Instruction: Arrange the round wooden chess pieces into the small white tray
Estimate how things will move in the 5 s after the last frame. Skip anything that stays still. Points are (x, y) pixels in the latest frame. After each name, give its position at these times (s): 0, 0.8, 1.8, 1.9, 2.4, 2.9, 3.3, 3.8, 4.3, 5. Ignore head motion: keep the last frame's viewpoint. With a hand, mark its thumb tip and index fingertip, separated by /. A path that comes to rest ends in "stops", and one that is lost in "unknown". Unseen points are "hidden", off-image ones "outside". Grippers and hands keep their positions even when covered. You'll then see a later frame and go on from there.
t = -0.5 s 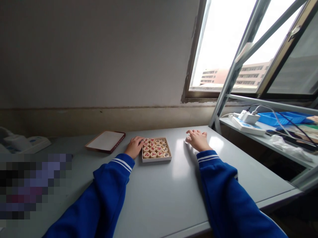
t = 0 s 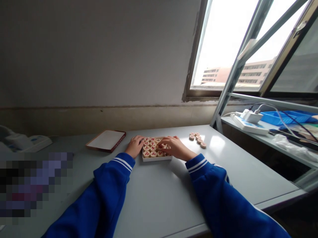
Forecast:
small white tray of chess pieces: (156, 150) (156, 150) (156, 150) (156, 150) (156, 150) (156, 150) (160, 154) stops
round wooden chess piece: (159, 147) (192, 135) hidden hidden hidden hidden hidden hidden hidden hidden
round wooden chess piece: hidden (155, 152) (194, 145) (193, 145) (196, 145) (199, 145) stops
round wooden chess piece: hidden hidden hidden hidden hidden hidden hidden (166, 136) (193, 136) (193, 136)
right hand: (159, 149)/(157, 146) (160, 154)/(155, 150) (194, 142)/(193, 141) (192, 141)/(189, 138) (191, 136)/(190, 130) (195, 137)/(191, 132) (167, 138)/(162, 132) (167, 136)/(166, 135) (168, 147)/(163, 142) (160, 150)/(159, 146)

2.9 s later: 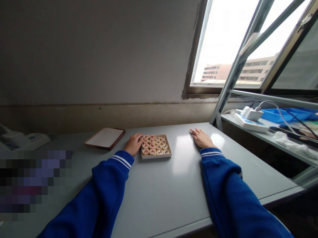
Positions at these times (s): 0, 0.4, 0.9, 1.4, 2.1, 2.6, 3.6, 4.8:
small white tray of chess pieces: (156, 147) (159, 152) stops
round wooden chess piece: hidden hidden (165, 134) (192, 134) (192, 134) hidden hidden hidden
round wooden chess piece: hidden hidden hidden hidden (159, 144) (192, 135) hidden hidden
right hand: (195, 135)/(190, 130) (166, 136)/(161, 129) (166, 134)/(165, 133) (167, 145)/(162, 140) (159, 148)/(158, 144) (192, 136)/(189, 132) (184, 141)/(184, 138) (191, 146)/(192, 146)

